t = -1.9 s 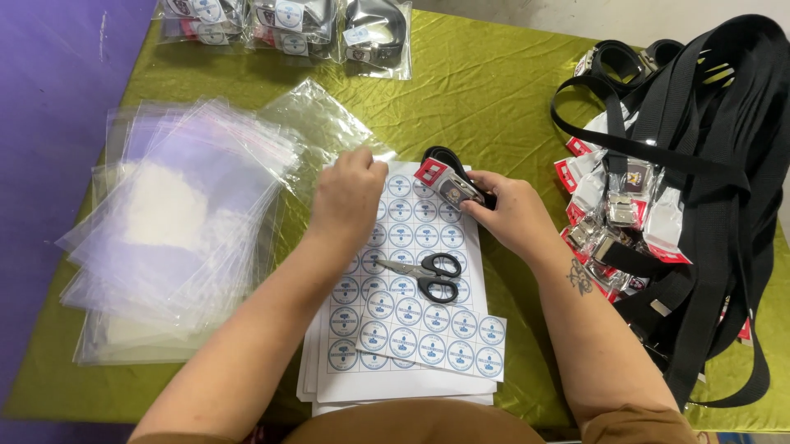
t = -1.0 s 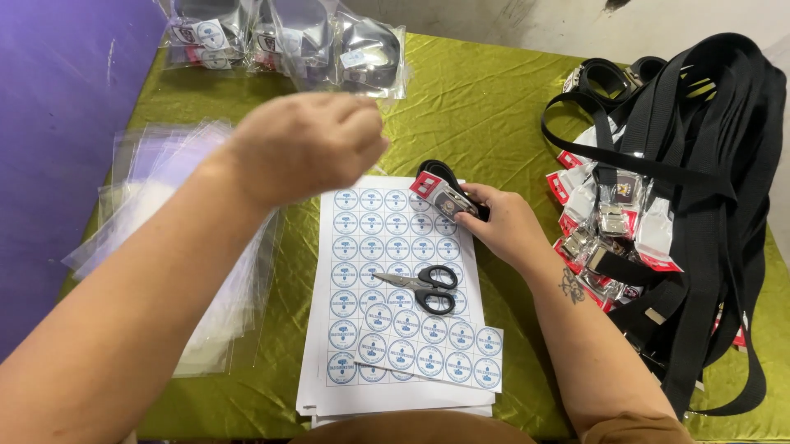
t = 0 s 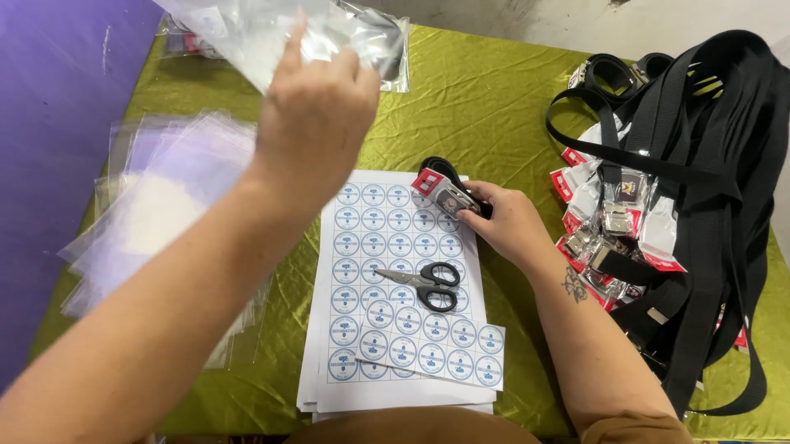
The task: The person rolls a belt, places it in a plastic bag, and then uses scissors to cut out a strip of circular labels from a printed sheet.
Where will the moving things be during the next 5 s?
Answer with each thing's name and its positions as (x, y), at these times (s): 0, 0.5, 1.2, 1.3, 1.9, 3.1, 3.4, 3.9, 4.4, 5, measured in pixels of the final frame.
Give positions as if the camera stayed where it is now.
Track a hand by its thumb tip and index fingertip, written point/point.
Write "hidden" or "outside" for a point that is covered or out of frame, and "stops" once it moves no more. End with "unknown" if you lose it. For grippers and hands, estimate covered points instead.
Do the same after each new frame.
rolled black belt with red tag: (447, 189) (445, 187) (453, 189) (453, 191) (415, 217) (424, 218) (420, 212) (416, 201) (400, 204) (377, 199)
clear plastic bag: (265, 35) (348, 133) (344, 135) (342, 133) (352, 137) (353, 145) (370, 162) (353, 134) (360, 167) (363, 175)
left hand: (356, 84)/(349, 102) (355, 211)/(364, 188) (358, 202)/(368, 195) (356, 199)/(361, 199) (364, 206)/(375, 185) (391, 219)/(411, 207) (413, 245)/(435, 240) (317, 182)/(340, 161) (367, 195)/(367, 176) (341, 182)/(355, 180)
right hand: (461, 216)/(462, 183) (459, 213)/(461, 182) (465, 209)/(465, 176) (469, 211)/(465, 179) (429, 237)/(421, 204) (430, 225)/(454, 161) (439, 222)/(469, 164) (431, 213)/(432, 171) (409, 239)/(458, 165) (391, 252)/(410, 201)

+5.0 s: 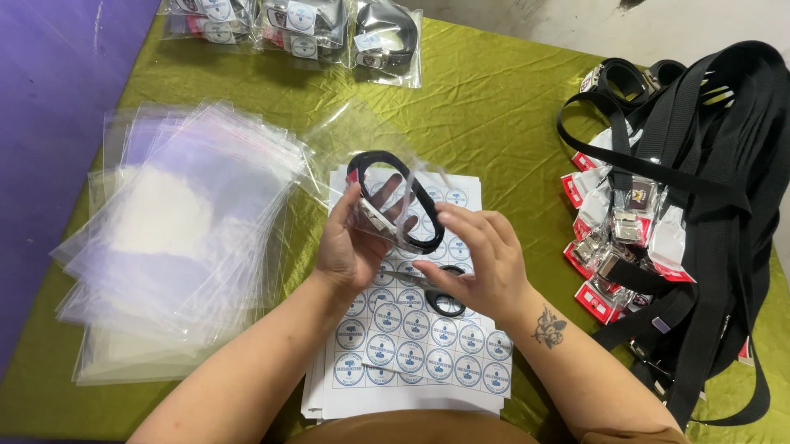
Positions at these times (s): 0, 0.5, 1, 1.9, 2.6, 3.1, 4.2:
rolled black belt with red tag: (394, 201) (401, 187) (415, 176) (408, 192) (399, 182) (413, 176) (415, 152)
clear plastic bag: (380, 175) (377, 156) (406, 174) (421, 203) (414, 200) (439, 205) (454, 161)
left hand: (358, 182)/(372, 180) (394, 203)/(376, 168) (356, 185)/(372, 159) (357, 194)/(393, 176) (349, 189)/(385, 168) (363, 199)/(417, 192) (391, 251)/(387, 250)
right hand: (412, 259)/(438, 207) (425, 240)/(417, 231) (433, 237)/(430, 227) (411, 243)/(432, 241) (411, 246)/(418, 215) (436, 224)/(435, 212) (539, 177)/(533, 160)

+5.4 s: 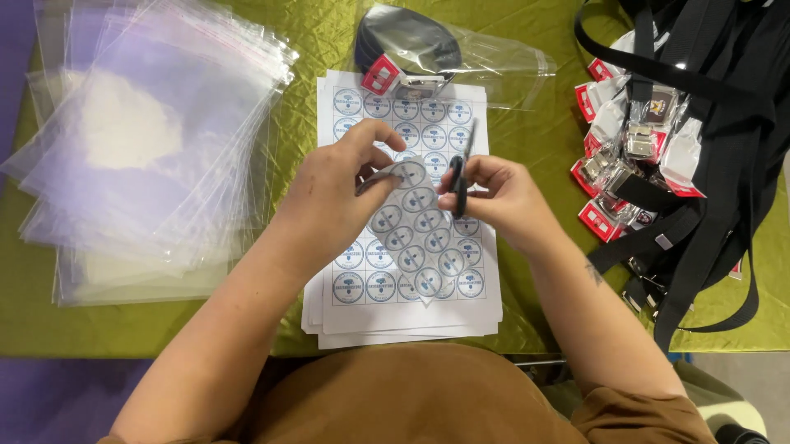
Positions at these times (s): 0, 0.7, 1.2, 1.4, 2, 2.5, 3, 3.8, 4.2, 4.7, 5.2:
black-handled scissors: (462, 175) (503, 152) (429, 215) (426, 211) (424, 207) (424, 208) (423, 207) (424, 202) stops
strip of round blue labels: (417, 231) (407, 96) (354, 87) (362, 79) (369, 87) (372, 88) (374, 87) (372, 81) (372, 78) (372, 77) (383, 85)
left hand: (388, 183)/(398, 149) (403, 158)/(404, 151) (389, 160)/(390, 142) (392, 158)/(387, 138) (397, 159)/(366, 183) (399, 161)/(362, 186) (399, 160)/(379, 178) (396, 153)/(391, 151) (396, 153)/(390, 142) (396, 154)/(390, 132) (406, 163)/(400, 144)
right hand: (434, 208)/(440, 183) (472, 171)/(474, 169) (433, 248)/(421, 249) (436, 238)/(419, 237) (433, 235)/(417, 234) (431, 235)/(418, 234) (429, 235)/(420, 236) (420, 233)/(426, 239) stops

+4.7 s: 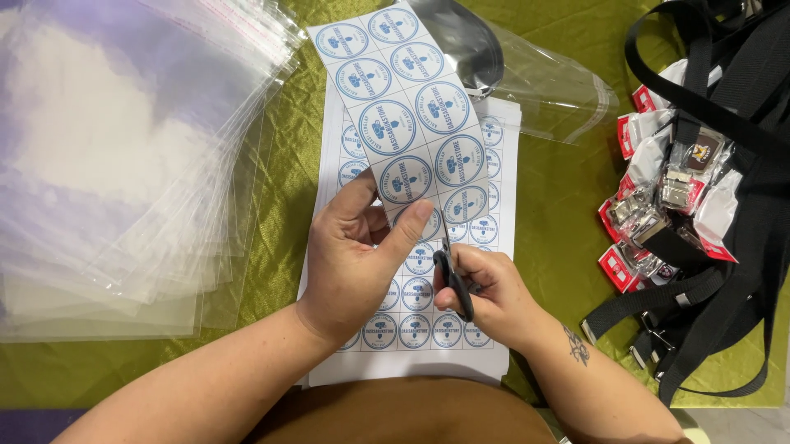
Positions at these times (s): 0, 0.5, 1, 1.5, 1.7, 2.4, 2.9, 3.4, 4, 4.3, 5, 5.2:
black-handled scissors: (449, 263) (453, 265) (453, 263) (456, 264) (455, 267) (452, 271) (451, 273) (452, 273) (450, 274) (450, 277) (455, 283) (456, 283)
strip of round blue labels: (413, 122) (424, 131) (427, 134) (431, 140) (420, 146) (419, 161) (413, 169) (418, 162) (410, 168) (408, 161) (414, 163) (416, 164)
left hand: (424, 210)/(419, 178) (434, 221)/(427, 193) (435, 222)/(428, 194) (441, 228)/(436, 196) (430, 220)/(399, 240) (428, 221)/(379, 251) (415, 211)/(418, 202) (424, 219)/(414, 223) (415, 220)/(403, 198) (409, 205)/(404, 179) (421, 214)/(418, 187) (419, 210)/(416, 191)
right hand: (436, 296)/(444, 290) (439, 299)/(442, 291) (438, 298)/(442, 291) (442, 297)/(447, 289) (438, 299)/(448, 293) (440, 304)/(446, 293) (433, 303)/(460, 294) (438, 307)/(459, 291) (433, 305)/(459, 293) (429, 302)/(453, 297) (432, 301)/(464, 304) (433, 299)/(461, 303)

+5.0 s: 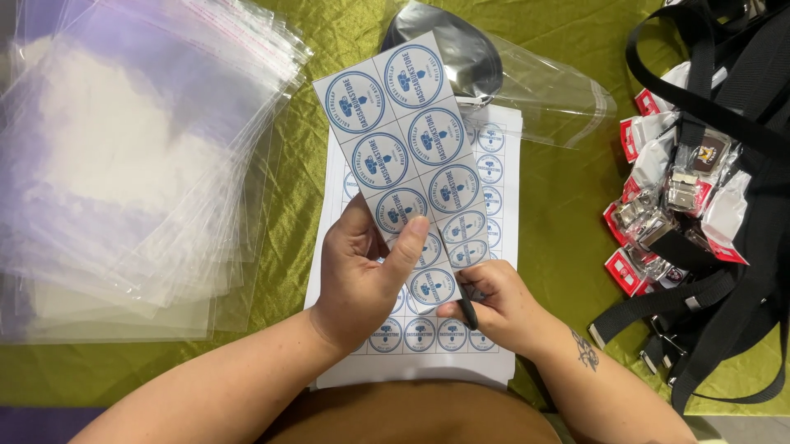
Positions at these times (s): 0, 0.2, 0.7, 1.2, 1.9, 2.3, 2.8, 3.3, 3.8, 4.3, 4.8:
black-handled scissors: (459, 287) (460, 287) (464, 293) (465, 293) (467, 294) (466, 293) (467, 289) (472, 291) (469, 292) (472, 298) (472, 291)
strip of round blue labels: (413, 170) (415, 171) (422, 174) (427, 179) (425, 188) (425, 190) (433, 194) (439, 205) (430, 210) (439, 224) (447, 233)
left hand: (420, 219)/(417, 193) (419, 215)/(416, 197) (428, 221)/(427, 200) (434, 229)/(430, 203) (425, 225)/(423, 201) (422, 220)/(422, 193) (428, 223)/(427, 196) (440, 230)/(439, 201) (418, 215)/(417, 202) (427, 231)/(426, 217) (430, 236)/(426, 222)
right hand: (437, 305)/(468, 308) (437, 303)/(466, 307) (437, 303)/(458, 301) (441, 296)/(459, 298) (435, 295)/(445, 296) (433, 287)/(432, 280) (445, 293)/(437, 279) (440, 288)/(428, 264) (441, 291)/(431, 275) (435, 293)/(423, 271) (436, 287)/(426, 266)

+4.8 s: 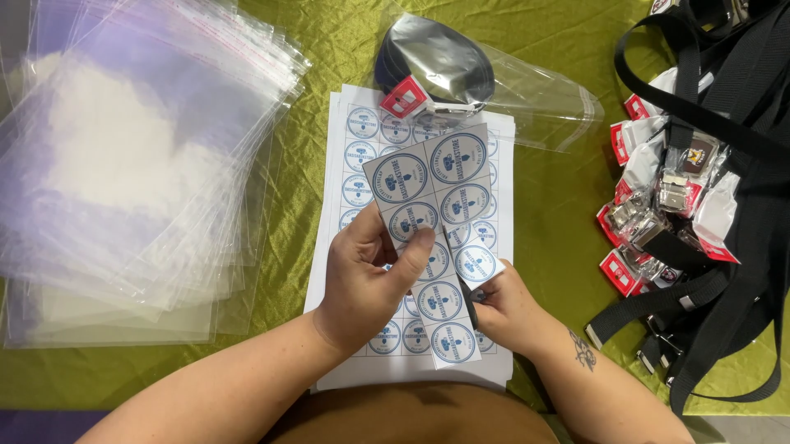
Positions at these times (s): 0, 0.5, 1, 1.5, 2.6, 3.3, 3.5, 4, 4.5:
strip of round blue labels: (441, 236) (432, 235) (440, 245) (437, 251) (431, 256) (437, 269) (436, 269) (434, 273) (435, 281)
left hand: (424, 239)/(421, 225) (417, 223)/(418, 214) (425, 234)/(425, 214) (413, 238)/(419, 214) (408, 228)/(410, 211) (416, 234)/(419, 228) (416, 234)/(417, 231) (410, 224)/(409, 229) (417, 236)/(416, 231)
right hand: (432, 289)/(422, 269) (436, 296)/(424, 277) (435, 296)/(421, 276) (435, 291)/(423, 275) (428, 293)/(421, 284) (429, 293)/(433, 294) (429, 292)/(435, 295) (429, 290)/(442, 298) (437, 294)/(442, 298)

